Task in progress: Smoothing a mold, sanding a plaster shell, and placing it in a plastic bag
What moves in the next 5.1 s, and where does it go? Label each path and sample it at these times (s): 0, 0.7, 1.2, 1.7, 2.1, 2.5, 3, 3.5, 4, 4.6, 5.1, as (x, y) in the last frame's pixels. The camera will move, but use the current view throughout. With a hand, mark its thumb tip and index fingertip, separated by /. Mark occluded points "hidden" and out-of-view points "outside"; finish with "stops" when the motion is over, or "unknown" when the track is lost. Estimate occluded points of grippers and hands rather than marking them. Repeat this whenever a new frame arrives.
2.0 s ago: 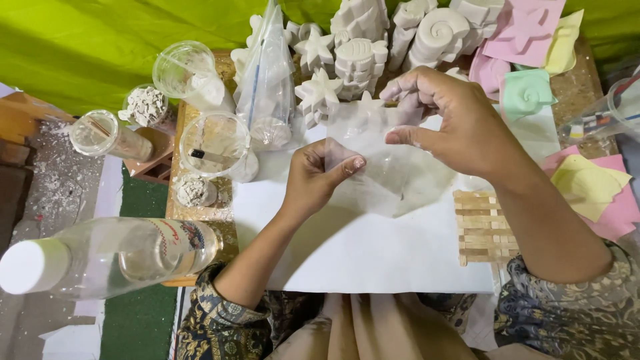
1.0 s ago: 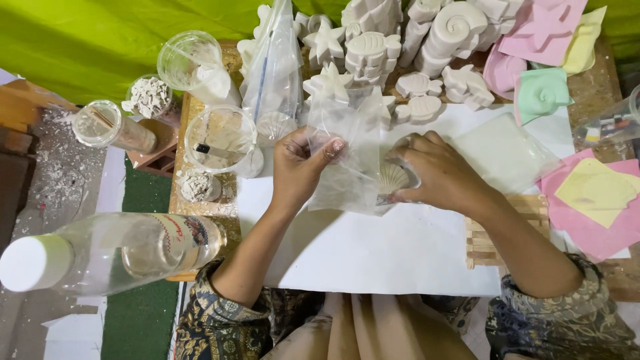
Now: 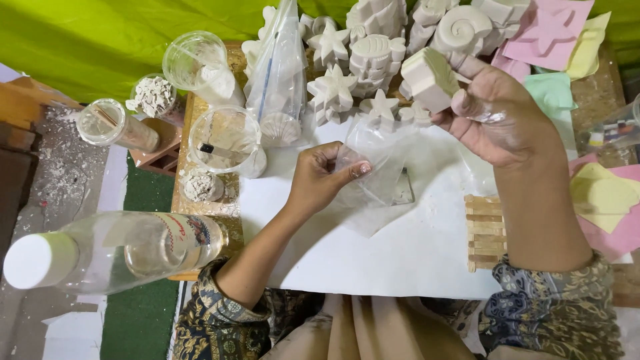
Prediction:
clear plastic bag: (372, 170) (372, 180) (361, 185) (360, 185) (360, 183) (358, 185) (356, 165) (350, 161) (350, 166) (344, 136) (349, 154)
white plaster scallop shell: (430, 80) (402, 124) (360, 140) (358, 141) (354, 138) (358, 161) (342, 143) (340, 144) (339, 147) (347, 131) (341, 152)
left hand: (369, 167)/(363, 168) (373, 170)/(349, 181) (365, 165)/(370, 150) (354, 154)/(362, 148) (346, 148)/(357, 141) (352, 152)/(364, 149) (330, 138)/(332, 126) (304, 134)/(324, 126) (301, 121)/(328, 111) (315, 121)/(332, 131) (320, 125)/(336, 139)
right hand: (456, 102)/(434, 48) (413, 132)/(395, 100) (373, 144)/(367, 121) (367, 143)/(372, 120) (382, 140)/(382, 127) (383, 133)/(372, 131) (355, 170)/(376, 107) (353, 162)/(352, 132) (350, 162)/(345, 140) (362, 130)/(354, 129) (344, 155)/(348, 148)

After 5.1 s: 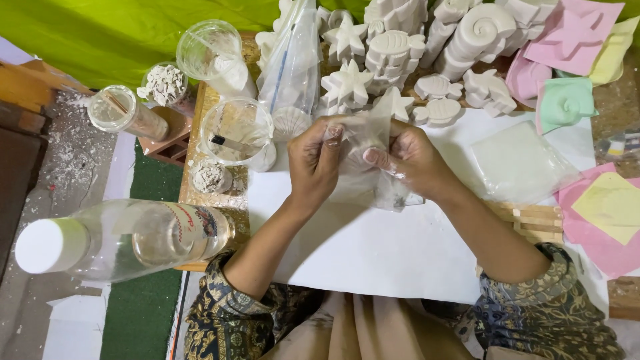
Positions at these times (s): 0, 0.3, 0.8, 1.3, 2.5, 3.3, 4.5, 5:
clear plastic bag: (365, 152) (367, 141) (390, 131) (395, 139) (356, 129) (362, 104) (331, 104) (335, 110)
white plaster scallop shell: (358, 150) (363, 148) (387, 137) (391, 147) (363, 160) (370, 147) (358, 142) (357, 152)
left hand: (338, 121)/(353, 137) (339, 122)/(355, 100) (389, 149)/(387, 148) (381, 143)/(382, 144) (331, 119)/(341, 120) (356, 133)/(360, 135) (324, 120)/(339, 120) (327, 126)/(342, 129)
right hand: (360, 153)/(363, 146) (369, 142)/(373, 135) (409, 114)/(417, 124) (413, 106)/(431, 122) (367, 150)/(374, 164) (381, 126)/(392, 127) (376, 135)/(373, 139) (369, 141)/(365, 143)

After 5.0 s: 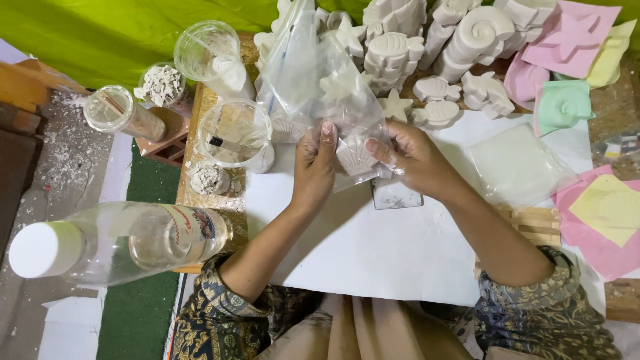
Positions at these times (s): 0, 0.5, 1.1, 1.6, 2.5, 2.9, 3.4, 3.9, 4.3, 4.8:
clear plastic bag: (334, 112) (354, 114) (401, 131) (414, 149) (427, 149) (461, 166) (574, 192) (552, 166) (548, 166) (547, 164)
white plaster scallop shell: (356, 154) (363, 162) (379, 177) (388, 185) (394, 186) (422, 197) (507, 210) (525, 201) (520, 199) (519, 193)
left hand: (326, 127)/(341, 131) (342, 123)/(361, 117) (393, 196)/(393, 147) (400, 206)/(400, 163) (406, 201)/(409, 169) (435, 213)/(436, 179) (512, 229)/(527, 196) (534, 218)/(537, 192) (533, 217)/(532, 192) (532, 212)/(529, 188)
right hand: (368, 143)/(364, 145) (363, 147)/(358, 144) (416, 100)/(430, 61) (452, 88)/(474, 96) (462, 140)/(498, 94) (494, 175)/(548, 126) outside outside outside outside

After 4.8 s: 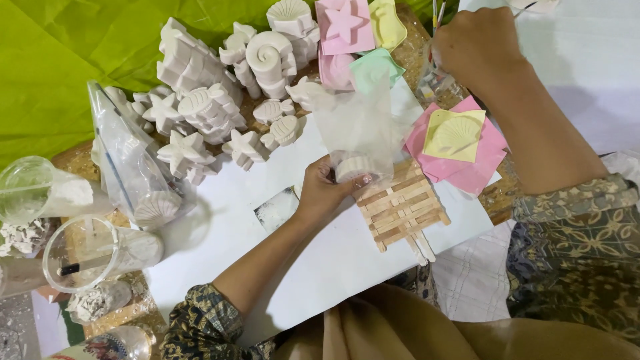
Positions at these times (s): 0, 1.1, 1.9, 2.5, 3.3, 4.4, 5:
clear plastic bag: (360, 136) (288, 120) (282, 153) (283, 157) (276, 160) (272, 166) (243, 146)
white plaster scallop shell: (355, 169) (295, 173) (280, 194) (277, 198) (270, 201) (268, 200) (251, 193)
small black paint packet with white label: hidden (374, 36) (295, 63) (288, 112) (287, 126) (274, 165) (279, 179)
left hand: (370, 180)/(362, 160) (312, 180)/(306, 158) (296, 201)/(291, 180) (292, 206)/(287, 183) (286, 211)/(284, 191) (285, 206)/(279, 184) (269, 196)/(263, 176)
right hand: (458, 57)/(452, 57) (346, 70)/(341, 58) (291, 58)/(288, 42) (292, 102)/(288, 96) (287, 121)/(281, 113) (283, 119)/(295, 110) (274, 153)/(271, 110)

